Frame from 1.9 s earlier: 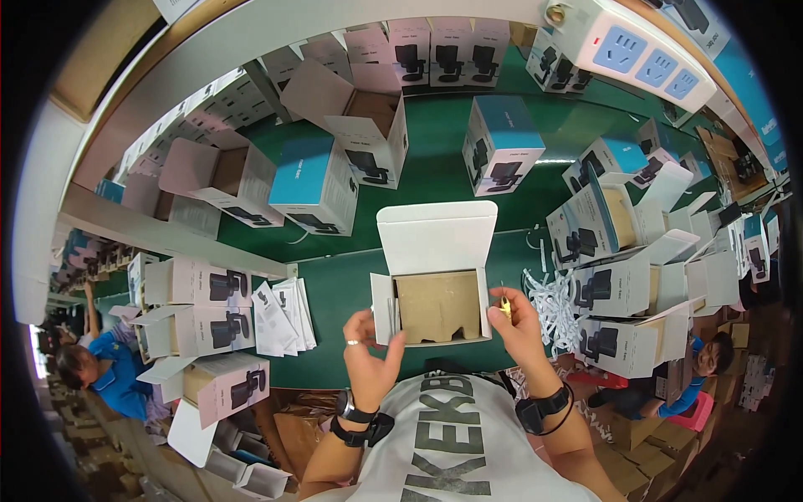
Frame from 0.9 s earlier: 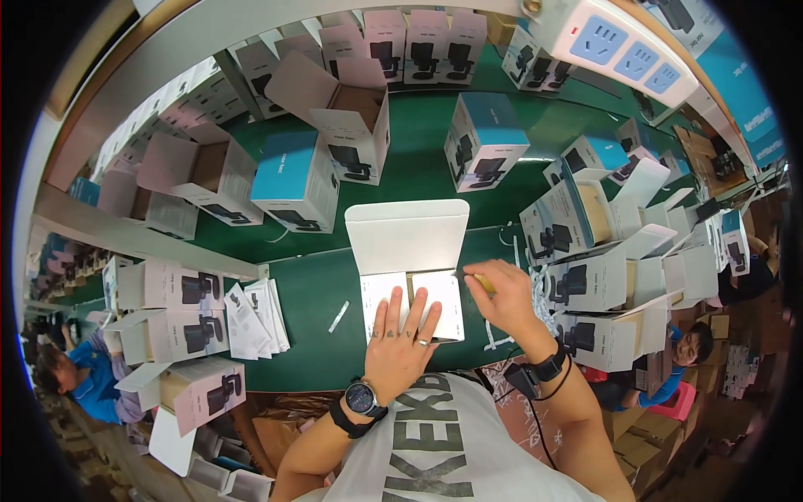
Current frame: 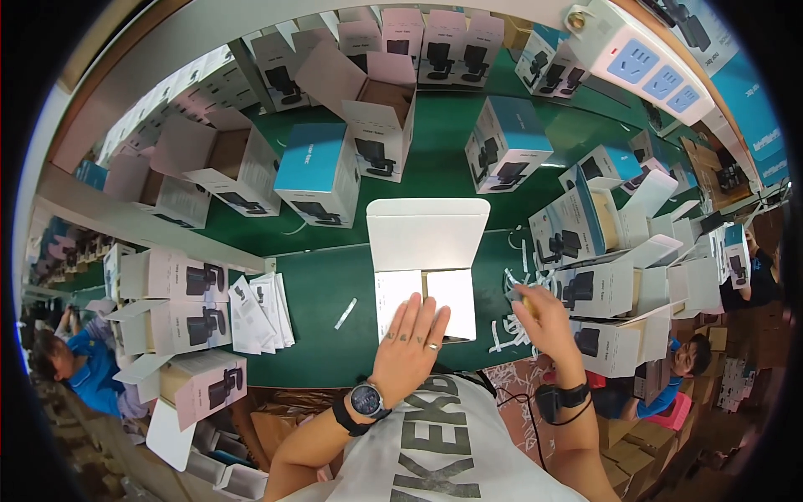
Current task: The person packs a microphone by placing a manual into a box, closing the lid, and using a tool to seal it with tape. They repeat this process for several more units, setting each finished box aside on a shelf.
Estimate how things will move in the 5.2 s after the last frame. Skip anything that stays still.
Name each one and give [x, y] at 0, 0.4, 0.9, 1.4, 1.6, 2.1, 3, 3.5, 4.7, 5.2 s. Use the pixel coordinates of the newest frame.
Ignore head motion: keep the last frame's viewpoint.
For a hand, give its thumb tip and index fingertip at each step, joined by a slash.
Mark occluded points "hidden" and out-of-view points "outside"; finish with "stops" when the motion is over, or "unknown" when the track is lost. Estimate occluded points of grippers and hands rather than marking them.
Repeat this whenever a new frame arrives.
white and teal microphone box: [425, 292] [403, 295] [390, 302] [392, 326] [377, 330] [390, 308] [418, 296] [465, 295] [529, 170] [529, 170]
white and teal microphone box: [379, 123] [379, 123] [379, 123] [379, 123] [379, 123] [379, 123] [379, 123] [379, 123] [379, 123] [438, 133]
closed white and teal microphone box: [317, 173] [317, 173] [317, 173] [317, 173] [317, 173] [317, 173] [317, 173] [317, 173] [304, 163] [323, 164]
yellow-handled cutting tool: [524, 301] [392, 279] [472, 296] [490, 307] [476, 333] [465, 348] [449, 356] [488, 332] [480, 358] [472, 343]
left hand: [439, 350]/[446, 313] [426, 356]/[434, 323] [419, 353]/[432, 318] [428, 370]/[425, 322] [409, 362]/[402, 320] [380, 343]/[371, 320] [427, 348]/[433, 303] [414, 339]/[431, 287] [319, 162]/[290, 135] [412, 136]/[419, 128]
right hand: [515, 309]/[517, 296] [395, 285]/[397, 277] [446, 311]/[453, 290] [469, 305]/[449, 280] [452, 365]/[446, 313] [441, 344]/[446, 317] [445, 348]/[441, 335] [470, 329]/[469, 319] [476, 336]/[468, 335] [462, 324]/[454, 322]

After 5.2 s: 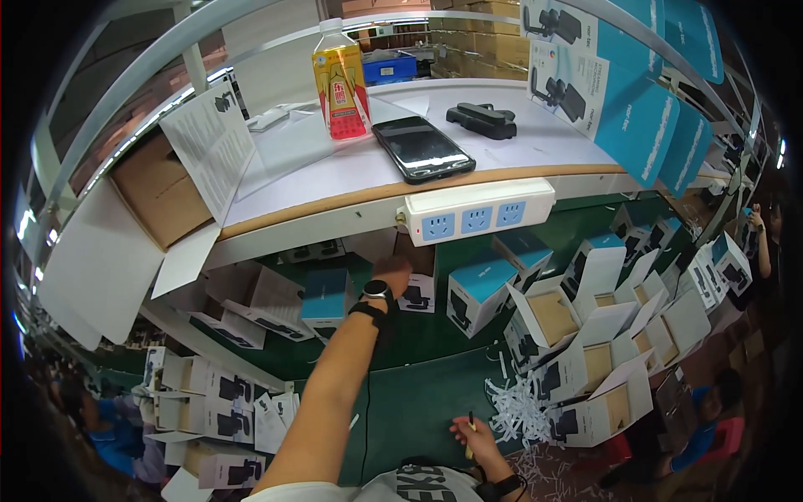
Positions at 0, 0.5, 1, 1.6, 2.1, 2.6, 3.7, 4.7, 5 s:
white and teal microphone box: [414, 279] [423, 370] [422, 395] [416, 391] [416, 391] [416, 391] [415, 391] [421, 397] [417, 391]
yellow-handled cutting tool: [470, 439] [480, 384] [481, 427] [478, 451] [476, 451] [477, 453] [470, 410] [477, 423] [481, 415]
folded white paper manual: hidden [261, 418] [271, 423] [331, 370] [349, 376] [353, 387] [376, 393] hidden hidden
left hand: [402, 280]/[407, 273] [362, 400]/[366, 385] [291, 431]/[284, 432] [349, 410]/[339, 419] [375, 420]/[367, 418] [372, 414]/[367, 411] [380, 408]/[365, 403] [379, 412]/[363, 393] [400, 422]/[378, 394]
right hand: [460, 424]/[454, 424] [459, 387]/[473, 377] [466, 427]/[470, 417] [466, 454]/[465, 449] [466, 453]/[465, 448] [467, 455]/[466, 451] [462, 395]/[461, 389] [465, 412]/[463, 407] [464, 404]/[467, 396]

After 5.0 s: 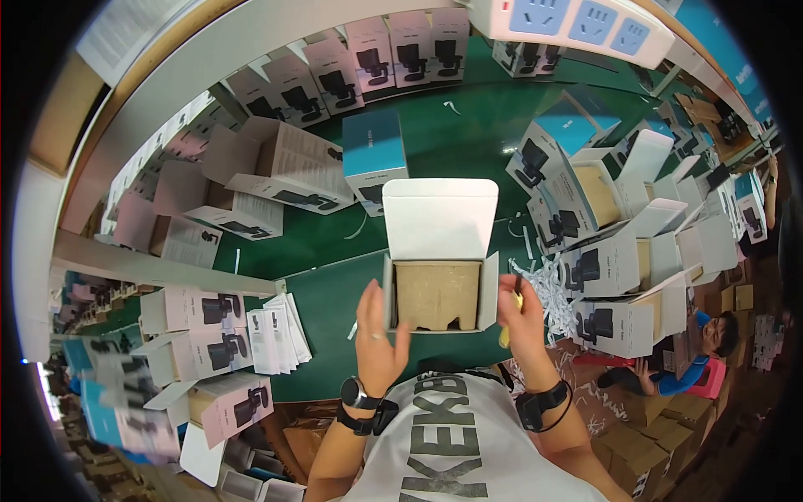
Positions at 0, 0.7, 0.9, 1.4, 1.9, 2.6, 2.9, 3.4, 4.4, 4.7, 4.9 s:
white and teal microphone box: [438, 286] [437, 290] [438, 290] [436, 289] [435, 285] [423, 291] [415, 291] [403, 309] [407, 302] stops
yellow-handled cutting tool: [512, 311] [501, 270] [503, 286] [534, 293] [410, 280] [477, 284] [496, 261] [467, 342] [449, 352] [445, 345] [446, 343]
left hand: [417, 326]/[386, 291] [467, 340]/[465, 294] [469, 339]/[465, 294] [466, 339]/[452, 300] [445, 346]/[447, 315] [435, 342]/[441, 313] [431, 354]/[433, 310] [394, 349]/[376, 316] [421, 348]/[421, 304] [399, 343]/[398, 290] [394, 342]/[393, 284]
right hand: [492, 297]/[493, 286] [489, 271]/[495, 266] [490, 288]/[495, 282] [523, 304]/[523, 288] [407, 281]/[410, 275] [452, 297]/[457, 278] [470, 240]/[473, 224] [440, 348]/[440, 317] [434, 345]/[431, 328] [439, 339]/[431, 327] [442, 335]/[433, 323]

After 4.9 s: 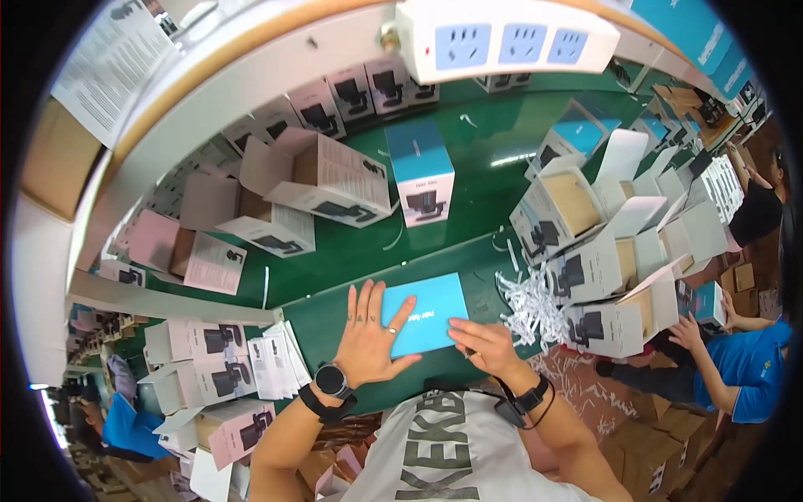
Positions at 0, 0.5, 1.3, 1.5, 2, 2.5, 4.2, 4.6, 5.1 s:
white and teal microphone box: [420, 315] [504, 159] stops
white and teal microphone box: [330, 178] [330, 178] [390, 259] [392, 319] [360, 317] [339, 327] [400, 337] stops
yellow-handled cutting tool: [468, 350] [519, 352] [505, 210] [464, 264] [432, 311] [398, 293] [462, 304] [466, 311] [465, 334]
folded white paper manual: hidden hidden hidden hidden [256, 377] [269, 364] hidden hidden hidden
left hand: [417, 355]/[415, 296] [505, 184]/[475, 152] [324, 317]/[344, 298] [328, 374]/[345, 350] [298, 363]/[288, 344] [276, 366]/[268, 363] [432, 373]/[426, 332] unknown
right hand: [462, 343]/[454, 332] [512, 345]/[506, 345] [491, 213]/[488, 207] [447, 268]/[441, 259] [410, 304]/[414, 293] [390, 305]/[382, 275] [453, 306]/[454, 297] [456, 310]/[457, 302] [461, 335]/[462, 324]

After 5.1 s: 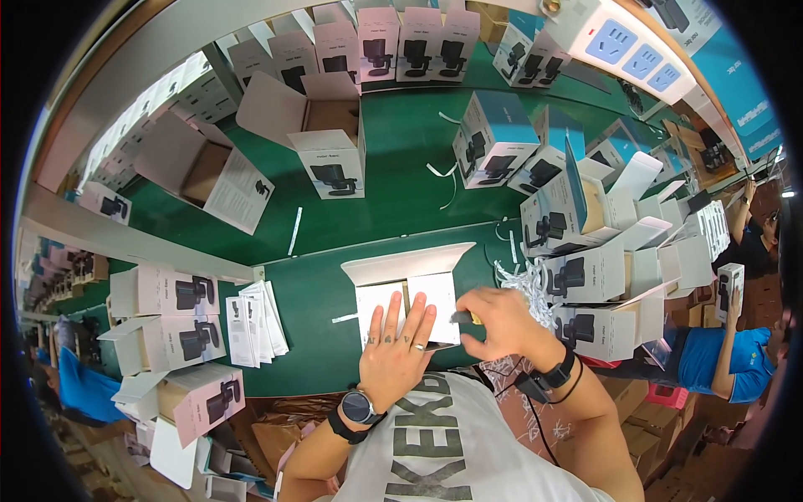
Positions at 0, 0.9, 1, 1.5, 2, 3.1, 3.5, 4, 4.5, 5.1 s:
white and teal microphone box: [406, 305] [415, 308] [418, 310] [421, 301] [418, 302] [426, 307] [427, 306] [425, 308] [433, 303] [515, 242]
yellow-handled cutting tool: [468, 318] [451, 303] [406, 298] [384, 311] [535, 280] [476, 354] [480, 346] [450, 367] [466, 344] [512, 334]
left hand: [429, 354]/[434, 309] [432, 354]/[434, 319] [431, 360]/[434, 326] [427, 369]/[431, 340] [425, 357]/[436, 315] [399, 356]/[402, 330] [405, 363]/[411, 324] [423, 357]/[441, 315] [423, 346]/[439, 302] [464, 242]/[462, 195]
right hand: [463, 318]/[466, 306] [459, 311]/[459, 292] [417, 301]/[415, 291] [382, 318]/[379, 305] [505, 276]/[502, 242] [455, 347]/[458, 326] [455, 349]/[457, 329] [446, 357]/[441, 342] [451, 338]/[449, 323] [510, 320]/[501, 312]

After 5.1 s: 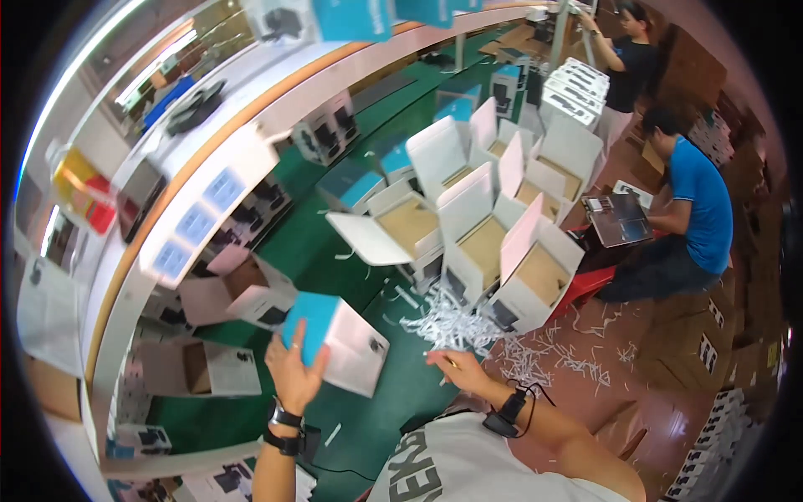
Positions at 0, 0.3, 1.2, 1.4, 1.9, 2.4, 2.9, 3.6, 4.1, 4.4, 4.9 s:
white and teal microphone box: [334, 341] [308, 238] [321, 240] [319, 241] [315, 253] stops
white and teal microphone box: [251, 295] [251, 295] [251, 295] [251, 295] [334, 365] [402, 387] [357, 395] stops
yellow-handled cutting tool: [449, 368] [454, 373] hidden hidden [383, 331] [410, 369] [435, 402] [390, 382] [377, 387] [367, 368] [356, 371]
folded white paper manual: hidden hidden hidden hidden [254, 488] [290, 494] [270, 481] hidden hidden hidden hidden
left hand: [329, 351]/[304, 321] [319, 257]/[299, 242] [345, 219]/[329, 199] [337, 231]/[317, 209] [301, 412]/[307, 397] [301, 486]/[288, 485] [268, 491]/[259, 485] [325, 441]/[288, 430] [372, 432]/[321, 407] [379, 426]/[339, 401] [378, 429]/[344, 402]
right hand: [435, 361]/[427, 358] [451, 371]/[444, 372] [484, 371]/[479, 376] [473, 377]/[469, 384] [379, 355]/[369, 321] [437, 380]/[448, 388] [418, 400]/[415, 385] [375, 381]/[371, 371] [368, 394]/[366, 375] [361, 373]/[358, 363] [354, 378]/[353, 375]

